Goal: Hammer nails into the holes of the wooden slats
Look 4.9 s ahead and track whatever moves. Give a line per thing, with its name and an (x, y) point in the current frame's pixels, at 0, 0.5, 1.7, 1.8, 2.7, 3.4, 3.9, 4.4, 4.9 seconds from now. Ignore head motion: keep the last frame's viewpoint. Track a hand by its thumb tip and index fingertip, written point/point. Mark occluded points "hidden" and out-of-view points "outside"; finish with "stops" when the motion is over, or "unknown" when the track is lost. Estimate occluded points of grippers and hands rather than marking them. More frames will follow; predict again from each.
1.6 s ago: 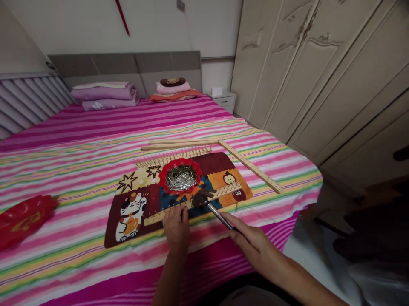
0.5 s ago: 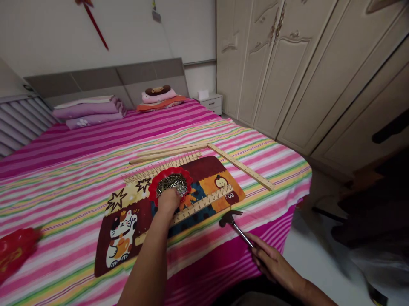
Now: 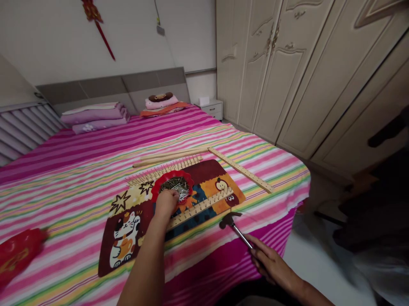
claw hammer: (242, 236) (242, 237) (241, 236) (242, 236) (242, 238) (243, 238) (227, 238) (190, 230) (224, 233)
small metal nail: hidden (167, 197) (158, 230) (160, 237) (175, 262) (173, 223) (175, 222) (173, 224) (171, 226)
left hand: (177, 196)/(179, 198) (172, 195)/(168, 195) (161, 228)/(157, 227) (163, 237)/(159, 236) (176, 259)/(174, 263) (173, 223)/(173, 222) (174, 223)/(175, 222) (174, 226)/(176, 223) (181, 245)/(181, 245)
right hand: (250, 247)/(243, 234) (249, 247)/(243, 234) (249, 248)/(243, 233) (249, 248)/(243, 233) (249, 249)/(243, 234) (250, 249)/(242, 234) (239, 254)/(227, 237) (204, 242)/(189, 227) (237, 252)/(224, 230)

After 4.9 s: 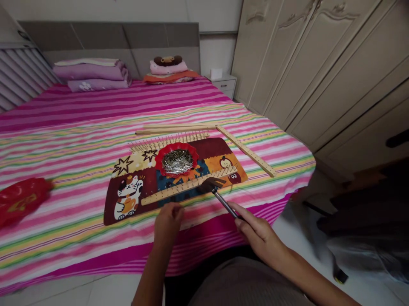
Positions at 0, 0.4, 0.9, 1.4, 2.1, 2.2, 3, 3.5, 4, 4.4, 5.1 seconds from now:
claw hammer: (225, 203) (223, 205) (225, 206) (223, 208) (217, 208) (217, 208) (215, 209) (192, 195) (205, 202) (232, 217) (237, 214)
left hand: (181, 209)/(181, 209) (184, 228)/(189, 229) (169, 194)/(167, 195) (170, 191)/(169, 191) (171, 192)/(170, 192) (171, 193)/(170, 192) (171, 193)/(170, 192) (172, 194)/(172, 193) (172, 193)/(172, 193) (161, 192)/(160, 190) (183, 167)/(184, 168)
right hand: (237, 220)/(225, 201) (236, 222)/(224, 203) (237, 222)/(226, 204) (235, 224)/(223, 206) (230, 223)/(218, 206) (230, 223)/(218, 207) (227, 222)/(215, 206) (204, 208)/(190, 193) (217, 217)/(204, 199) (243, 228)/(233, 216) (245, 222)/(238, 213)

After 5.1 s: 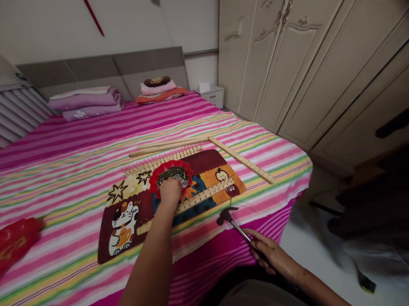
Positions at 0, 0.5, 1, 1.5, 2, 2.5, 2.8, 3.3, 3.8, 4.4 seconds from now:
claw hammer: (240, 230) (240, 230) (240, 231) (240, 231) (212, 232) (178, 228) (221, 226) (245, 228) stops
small metal nail: hidden (168, 184) (155, 220) (161, 218) (163, 218) (162, 221) hidden hidden hidden hidden
small metal nail: hidden hidden hidden hidden hidden hidden hidden hidden (172, 184) (149, 233)
left hand: (179, 186)/(181, 186) (167, 186)/(167, 183) (155, 222)/(153, 217) (160, 217)/(157, 218) (162, 220)/(162, 219) (162, 222)/(164, 220) (163, 220)/(161, 219) (174, 184)/(177, 183) (171, 184)/(171, 186) (147, 234)/(143, 230)
right hand: (250, 240)/(242, 229) (250, 240)/(242, 228) (249, 241)/(242, 228) (250, 241)/(242, 228) (226, 247)/(212, 232) (193, 239)/(175, 226) (235, 241)/(222, 225) (254, 238)/(246, 225) stops

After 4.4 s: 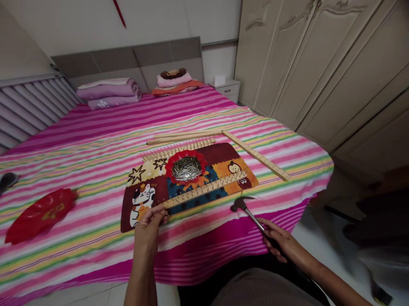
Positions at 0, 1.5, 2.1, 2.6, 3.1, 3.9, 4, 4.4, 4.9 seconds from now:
claw hammer: (254, 219) (243, 222) (186, 205) (229, 225) (251, 224) stops
small metal nail: (166, 211) (171, 202) (173, 202) hidden hidden hidden hidden hidden hidden
small metal nail: hidden hidden hidden hidden hidden (175, 188) (169, 198) (162, 205) (167, 203)
left hand: (164, 210)/(160, 208) (172, 202)/(170, 203) (172, 205)/(174, 204) (173, 205)/(171, 203) (186, 175)/(188, 175) (174, 191)/(173, 185) (167, 202)/(166, 194) (161, 206)/(160, 204) (165, 203)/(165, 202)
right hand: (263, 229)/(256, 217) (255, 235)/(244, 221) (200, 218)/(183, 202) (245, 238)/(229, 223) (261, 233)/(252, 221) stops

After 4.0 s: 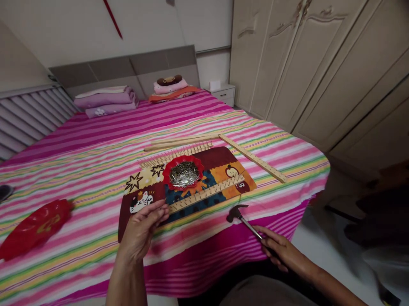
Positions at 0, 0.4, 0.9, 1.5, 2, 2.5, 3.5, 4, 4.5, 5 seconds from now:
claw hammer: (250, 227) (250, 227) (250, 227) (207, 225) (177, 222) (242, 232) (248, 227) (247, 227) (247, 226) (240, 230)
small metal nail: (166, 207) (160, 213) (164, 210) (165, 212) (164, 217) hidden hidden hidden hidden hidden
small metal nail: hidden hidden hidden hidden hidden hidden (182, 178) (147, 220) (156, 214) (159, 214)
left hand: (164, 210)/(163, 202) (159, 214)/(157, 212) (163, 211)/(162, 210) (165, 213)/(165, 212) (164, 216)/(166, 215) (162, 211)/(162, 208) (185, 178)/(182, 179) (147, 217)/(143, 218) (155, 214)/(153, 214) (158, 216)/(157, 216)
right hand: (261, 238)/(252, 225) (259, 238)/(252, 225) (260, 238)/(252, 226) (221, 237)/(208, 223) (189, 230)/(173, 219) (255, 243)/(241, 232) (259, 236)/(249, 224) (257, 237)/(249, 225) (257, 237)/(248, 224) (249, 240)/(240, 226)

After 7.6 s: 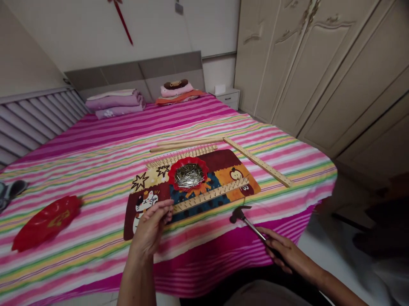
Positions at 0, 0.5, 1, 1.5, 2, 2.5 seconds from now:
claw hammer: (254, 229) (254, 228) (254, 229) (255, 229) (246, 234) (177, 220)
small metal nail: (171, 206) (151, 224) (154, 216) (157, 215) (159, 215) (160, 217)
left hand: (171, 206)/(171, 201) (152, 224)/(147, 221) (154, 216)/(152, 214) (157, 215)/(155, 214) (158, 215)/(156, 216) (160, 218)/(160, 218)
right hand: (265, 238)/(255, 226) (264, 239)/(257, 227) (265, 239)/(256, 228) (265, 239)/(257, 227) (257, 247)/(246, 234) (191, 229)/(174, 216)

